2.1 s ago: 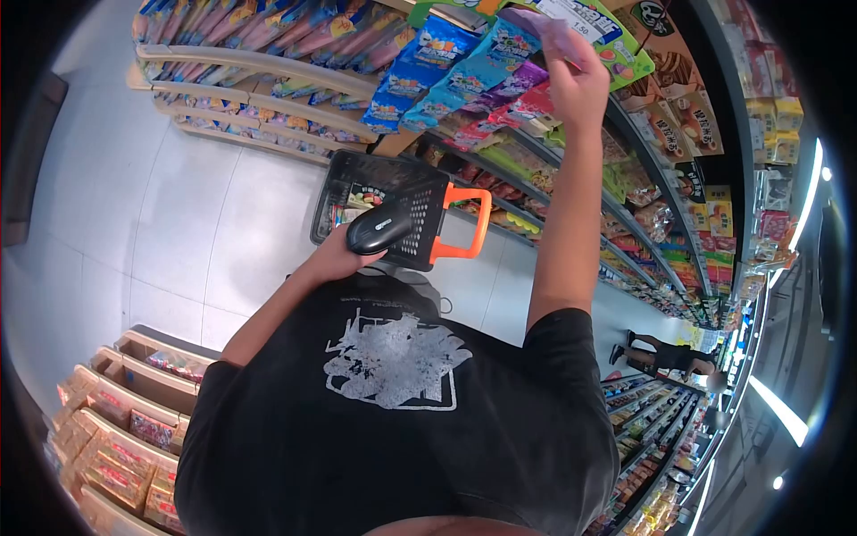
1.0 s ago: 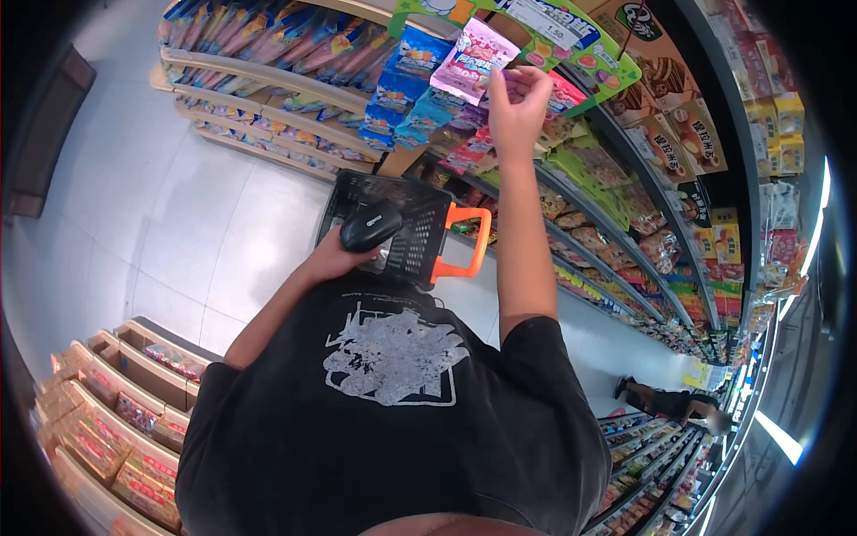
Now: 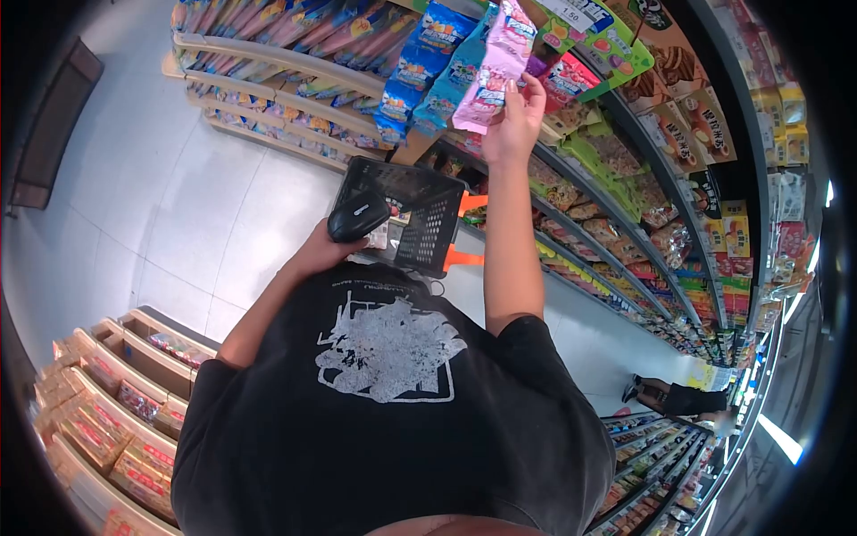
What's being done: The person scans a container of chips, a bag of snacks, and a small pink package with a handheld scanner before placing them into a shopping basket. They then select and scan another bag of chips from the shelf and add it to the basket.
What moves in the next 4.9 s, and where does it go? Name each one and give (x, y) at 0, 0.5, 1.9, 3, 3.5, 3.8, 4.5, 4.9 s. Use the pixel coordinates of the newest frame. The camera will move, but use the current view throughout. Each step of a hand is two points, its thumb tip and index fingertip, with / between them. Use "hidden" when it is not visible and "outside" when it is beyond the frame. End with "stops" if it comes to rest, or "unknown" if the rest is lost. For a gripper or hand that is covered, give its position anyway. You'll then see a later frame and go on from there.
strip of pink candy packets: (494, 70) (450, 155) (419, 195) (439, 212) (450, 206) (442, 207) (433, 205) (432, 205)
black handheld barcode scanner: (358, 216) (345, 194) (379, 186) (399, 230) (394, 215) (393, 210) (387, 200) (386, 199)
left hand: (363, 243)/(364, 223) (365, 224)/(361, 208) (400, 210)/(394, 190) (400, 253)/(406, 230) (404, 244)/(402, 220) (403, 237)/(400, 215) (400, 225)/(395, 207) (397, 228)/(393, 210)
right hand: (513, 84)/(522, 78) (461, 153)/(458, 130) (410, 219)/(410, 206) (456, 182)/(443, 180) (462, 181)/(457, 176) (471, 177)/(458, 173) (471, 178)/(459, 171) (466, 183)/(458, 181)

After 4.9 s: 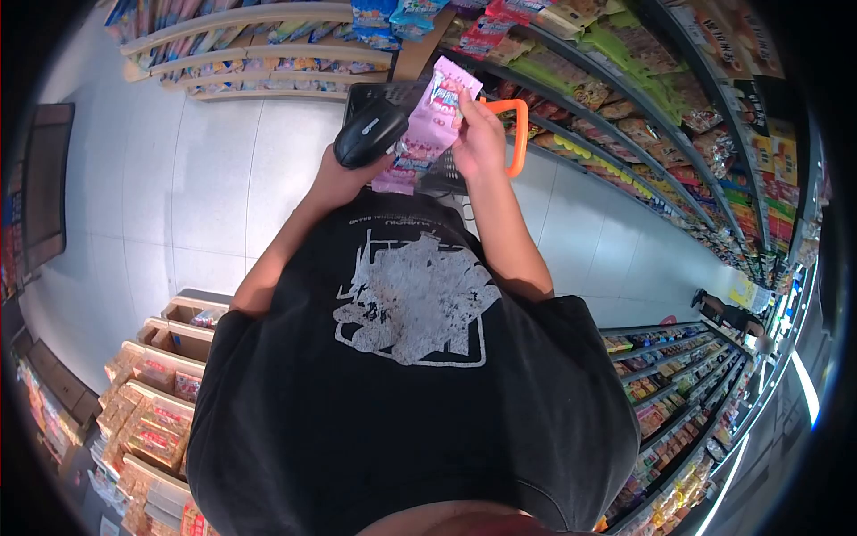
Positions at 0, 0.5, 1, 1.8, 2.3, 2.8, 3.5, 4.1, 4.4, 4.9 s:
strip of pink candy packets: (428, 127) (418, 113) outside outside outside outside outside outside stops
black handheld barcode scanner: (370, 133) (360, 130) (361, 126) (339, 124) (339, 126) (340, 129) (339, 129) (336, 129) (336, 129) (345, 106)
left hand: (389, 164)/(382, 143) (383, 155)/(375, 135) (380, 157)/(374, 139) (361, 149)/(355, 136) (361, 157)/(356, 137) (361, 158)/(357, 141) (362, 155)/(356, 141) (361, 154)/(356, 143) (359, 154)/(354, 141) (369, 131)/(365, 119)
right hand: (465, 95)/(454, 94) (426, 102)/(435, 76) outside outside outside outside unknown

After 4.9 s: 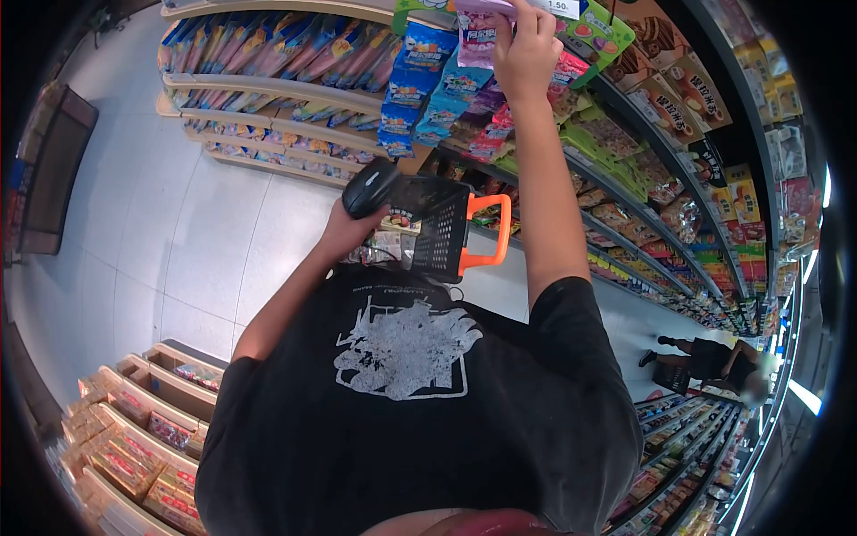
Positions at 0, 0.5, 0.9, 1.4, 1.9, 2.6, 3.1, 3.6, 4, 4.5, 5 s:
strip of pink candy packets: (479, 31) (487, 24) (488, 14) (493, 25) (496, 31) (485, 39) (469, 63) stops
black handheld barcode scanner: (370, 188) (445, 64) (467, 38) (481, 60) (472, 72) (462, 77) (403, 167) (390, 241) (425, 244) (494, 280) (519, 298)
black shopping basket with orange handle: (414, 226) (414, 226) (414, 226) (414, 226) (414, 226) (414, 226) (417, 222) (412, 221) (423, 225) (460, 244) (489, 257)
left hand: (386, 210)/(383, 201) (454, 95)/(442, 43) (465, 72)/(474, 48) (471, 87)/(471, 43) (453, 98)/(463, 58) (450, 102)/(459, 51) (409, 193)/(409, 169) (399, 258)/(397, 248) (433, 262)/(431, 248) (500, 298)/(496, 288) (525, 314)/(521, 306)
right hand: (500, 21)/outside (512, 22)/(522, 6) (517, 29)/(515, 5) (525, 28)/(523, 7) (533, 30)/(530, 10) (504, 47)/(517, 24) (511, 195)/(525, 190) (494, 239)/(491, 245) (495, 245)/(493, 254) (527, 273)/(524, 278) (553, 298)/(553, 304)

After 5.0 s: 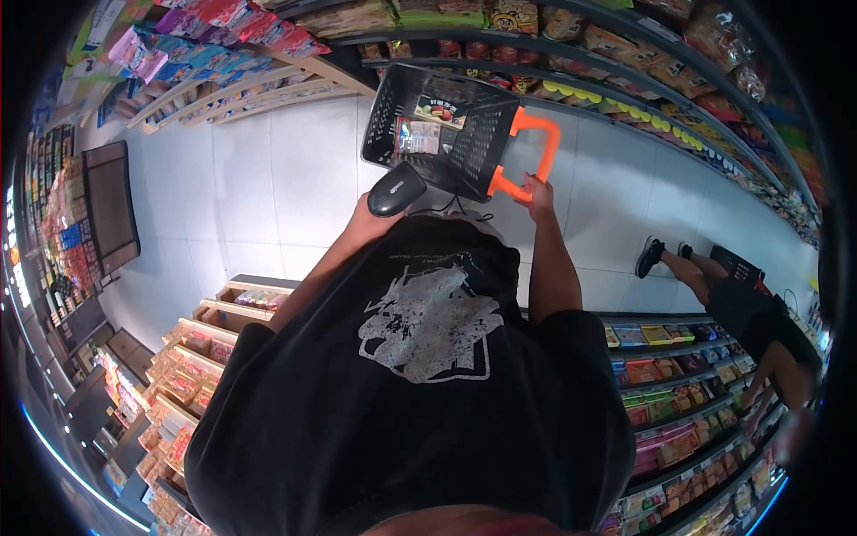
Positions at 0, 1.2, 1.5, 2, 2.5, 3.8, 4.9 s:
black handheld barcode scanner: (395, 189) (334, 145) (308, 157) (334, 138) (500, 139) (734, 240) (783, 236)
black shopping basket with orange handle: (441, 131) (423, 111) (411, 109) (406, 107) (427, 102) (567, 126) (685, 168)
left hand: (407, 210)/(404, 199) (345, 163)/(346, 150) (317, 172)/(318, 161) (343, 156)/(346, 146) (489, 185)/(500, 159) (612, 134)/(606, 139) (710, 188)/(708, 188)
right hand: (526, 172)/(528, 182) (511, 119)/(513, 129) (499, 112)/(503, 120) (497, 118)/(520, 119) (487, 173)/(499, 141) (729, 247)/(732, 236) (779, 243)/(780, 236)

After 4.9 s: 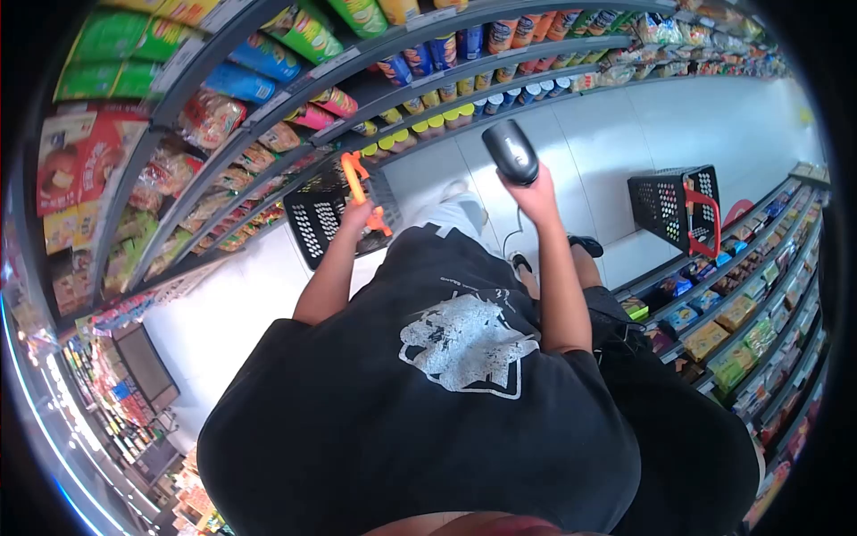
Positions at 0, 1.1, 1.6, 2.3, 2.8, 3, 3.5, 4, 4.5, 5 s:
black handheld barcode scanner: (510, 151) (614, 36) (658, 46) (734, 96) (741, 64) (741, 52) (749, 52) (755, 71) (760, 85) (756, 84)
black shopping basket with orange handle: (335, 212) (424, 139) (489, 113) (555, 100) (604, 73) (617, 67) (657, 72) (690, 82) (701, 81) (711, 79)
left hand: (372, 204)/(372, 205) (477, 141)/(479, 147) (534, 125)/(530, 136) (577, 124)/(574, 127) (617, 77)/(613, 81) (625, 73)/(621, 77) (675, 94)/(672, 98) (700, 95)/(700, 101) (720, 98)/(716, 101) (734, 96)/(727, 98)
right hand: (497, 176)/(508, 157) (608, 49)/(609, 36) (663, 64)/(653, 46) (730, 100)/(730, 97) (743, 72)/(739, 65) (744, 61)/(740, 54) (753, 61)/(749, 55) (760, 83)/(756, 77) (764, 96)/(761, 92) (761, 96)/(757, 90)

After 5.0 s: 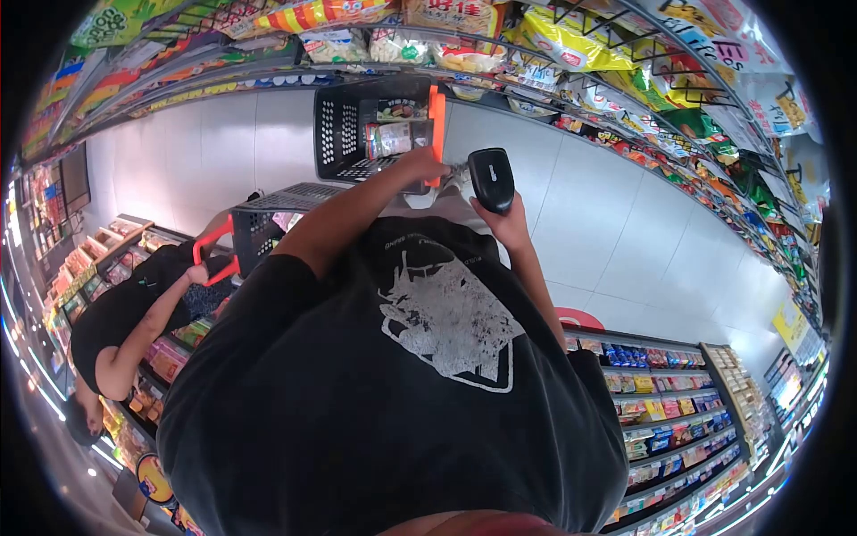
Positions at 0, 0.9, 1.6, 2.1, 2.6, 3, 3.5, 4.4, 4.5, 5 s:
black handheld barcode scanner: (491, 180) (430, 178) (323, 179) (349, 179) (433, 197) (437, 203) (440, 209) (441, 199) (436, 198) (445, 192)
black shopping basket with orange handle: (374, 129) (355, 153) (378, 146) (397, 139) (433, 145) (452, 150) (487, 162) (490, 157) stops
left hand: (447, 173)/(436, 169) (429, 229)/(447, 199) (342, 222)/(349, 206) (368, 226)/(375, 210) (432, 238)/(441, 220) (438, 242)/(443, 221) (440, 245)/(444, 230) (449, 236)/(454, 221) (448, 235)/(451, 221) (453, 229)/(457, 215)
right hand: (473, 206)/(479, 190) (407, 205)/(425, 178) (458, 152)/(458, 162) (474, 160)/(479, 166) (505, 174)/(507, 181) (520, 176)/(520, 182) (564, 203)/(562, 209) (568, 192)/(565, 199) stops

